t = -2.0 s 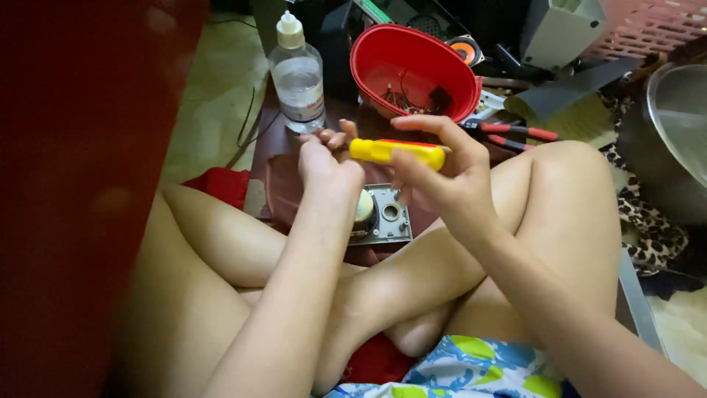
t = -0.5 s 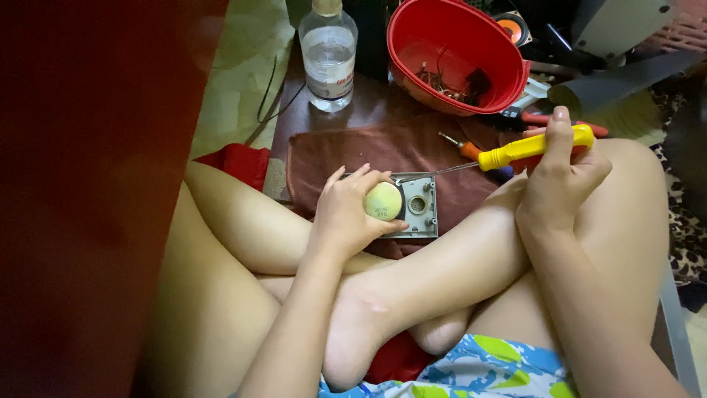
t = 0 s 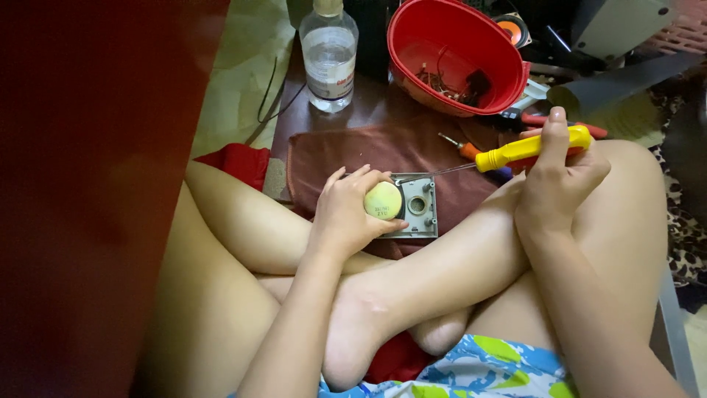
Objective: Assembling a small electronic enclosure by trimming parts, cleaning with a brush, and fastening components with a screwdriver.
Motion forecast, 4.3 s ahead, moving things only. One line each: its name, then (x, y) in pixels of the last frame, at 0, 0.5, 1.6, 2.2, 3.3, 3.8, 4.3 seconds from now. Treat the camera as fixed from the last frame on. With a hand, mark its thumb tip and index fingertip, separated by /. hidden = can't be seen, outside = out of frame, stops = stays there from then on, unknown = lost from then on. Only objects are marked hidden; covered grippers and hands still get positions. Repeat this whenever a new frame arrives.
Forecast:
yellow and red screwdriver: (506, 154) (423, 120) (418, 114) (414, 121) (408, 122) (413, 126) (416, 123)
left hand: (399, 230)/(387, 181) (401, 219)/(389, 178) (420, 132)/(423, 119) (421, 133)/(418, 113) (418, 131)/(417, 118) (426, 139)/(420, 122) (424, 140)/(419, 122)
right hand: (562, 116)/(532, 130) (405, 97)/(447, 80) (411, 104)/(410, 98) (402, 117)/(420, 107) (402, 89)/(416, 79) (404, 87)/(439, 85) (407, 73)/(437, 78)

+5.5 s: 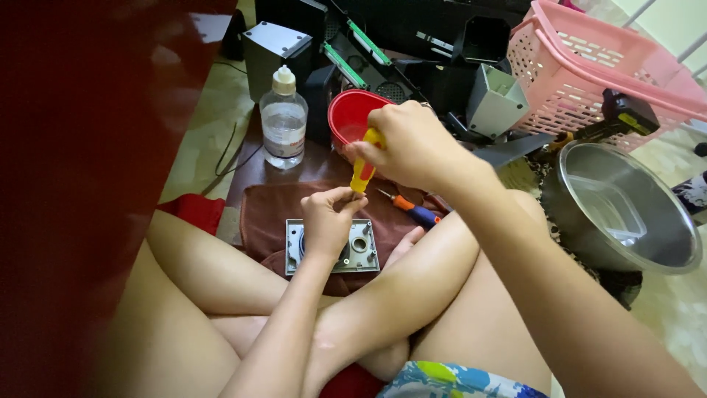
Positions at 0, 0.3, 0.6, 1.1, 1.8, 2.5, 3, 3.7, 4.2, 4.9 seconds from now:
yellow and red screwdriver: (361, 177) (361, 177) (364, 178) (366, 177) (366, 177) (364, 177) (364, 176) (362, 177) (352, 173) (430, 156)
left hand: (363, 201)/(362, 192) (362, 199)/(363, 189) (365, 201)/(363, 191) (363, 200)/(362, 189) (366, 201)/(362, 192) (366, 199)/(361, 191) (365, 197)/(360, 189) (365, 197)/(360, 187) (364, 196)/(356, 185) (311, 163)/(322, 163)
right hand: (358, 148)/(372, 139) (362, 161)/(358, 152) (352, 149)/(374, 149) (355, 146)/(374, 143) (361, 159)/(367, 149) (352, 147)/(370, 143) (359, 161)/(365, 149) (351, 152)/(364, 145) (337, 157)/(355, 140) (449, 129)/(460, 145)

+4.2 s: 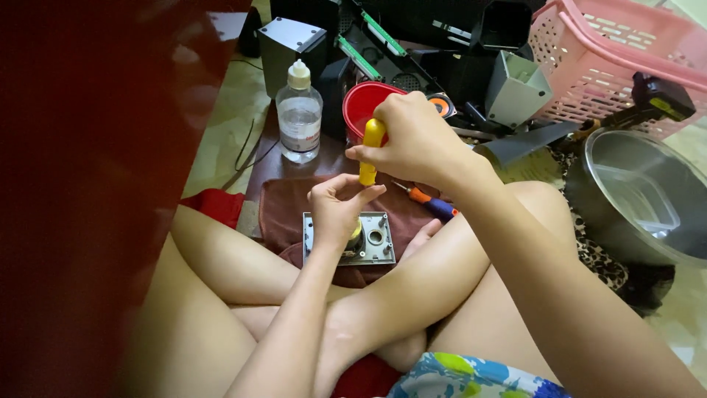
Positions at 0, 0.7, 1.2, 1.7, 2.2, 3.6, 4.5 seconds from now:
yellow and red screwdriver: (368, 168) (448, 149) (456, 177) (461, 174) (485, 162) (462, 168) (449, 203)
grey enclosure panel with speaker driver: (349, 239) (349, 239) (349, 239) (349, 239) (349, 239) (351, 219) (347, 220)
left hand: (380, 191)/(372, 179) (327, 159)/(338, 159) (334, 156)/(365, 171) (352, 170)/(357, 180) (416, 121)/(411, 102) (367, 225)/(348, 201) (361, 228)/(345, 195)
right hand: (353, 152)/(371, 134) (468, 121)/(480, 137) (487, 154)/(487, 175) (500, 158)/(496, 176) (523, 161)/(504, 174) (504, 163)/(500, 170) (475, 177)/(478, 195)

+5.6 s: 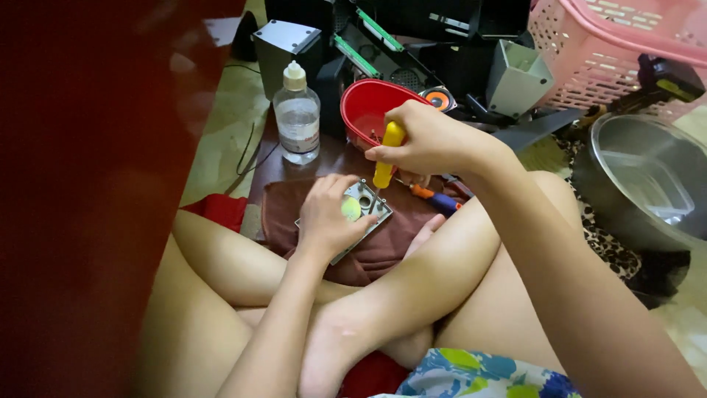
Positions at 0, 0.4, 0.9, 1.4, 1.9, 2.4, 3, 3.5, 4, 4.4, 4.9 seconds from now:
yellow and red screwdriver: (384, 169) (390, 168) (389, 172) (394, 176) (398, 179) (392, 177) (382, 179) (388, 172) stops
left hand: (373, 222)/(359, 183) (396, 201)/(394, 190) (391, 205)/(389, 195) (394, 211)/(393, 200) (394, 212)/(392, 199) (388, 215)/(386, 201) stops
right hand: (374, 166)/(391, 160) (393, 166)/(385, 156) (375, 155)/(386, 149) (387, 169)/(387, 161) (392, 161)/(414, 152) (383, 134)/(424, 144) (380, 175)/(373, 166) (381, 138)/(423, 142) (386, 149)/(420, 140) (395, 144)/(416, 141) (390, 173)/(399, 141)

